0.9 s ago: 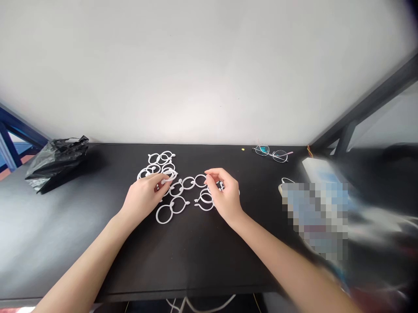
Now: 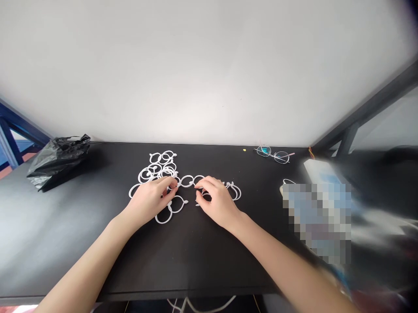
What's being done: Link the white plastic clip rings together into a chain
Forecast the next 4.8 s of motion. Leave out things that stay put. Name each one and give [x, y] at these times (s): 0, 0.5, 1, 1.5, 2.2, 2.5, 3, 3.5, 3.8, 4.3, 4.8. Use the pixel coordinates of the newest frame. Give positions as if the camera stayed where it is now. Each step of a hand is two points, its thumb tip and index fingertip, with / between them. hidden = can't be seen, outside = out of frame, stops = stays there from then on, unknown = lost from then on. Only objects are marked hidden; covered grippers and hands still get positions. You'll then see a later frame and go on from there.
linked pair of white plastic clip rings: [171, 210] [171, 210] [177, 206] [180, 203] [169, 217] [167, 217] [170, 212] stops
left hand: [175, 189]/[174, 191] [167, 182]/[171, 176] [189, 207]/[195, 191] [190, 200]/[189, 205] [182, 203]/[162, 210] [185, 191]/[175, 203] [184, 194]/[185, 193] [177, 200]/[177, 207] [180, 203]/[174, 205] [181, 192]/[168, 193] [181, 188]/[167, 195]
right hand: [200, 191]/[195, 191] [201, 193]/[202, 195] [199, 196]/[194, 203] [190, 205]/[185, 207] [185, 208]/[182, 205] [179, 216]/[181, 211] [186, 205]/[182, 205] [185, 208]/[180, 211] [185, 206]/[181, 207] [195, 197]/[195, 198] [192, 206]/[193, 202]

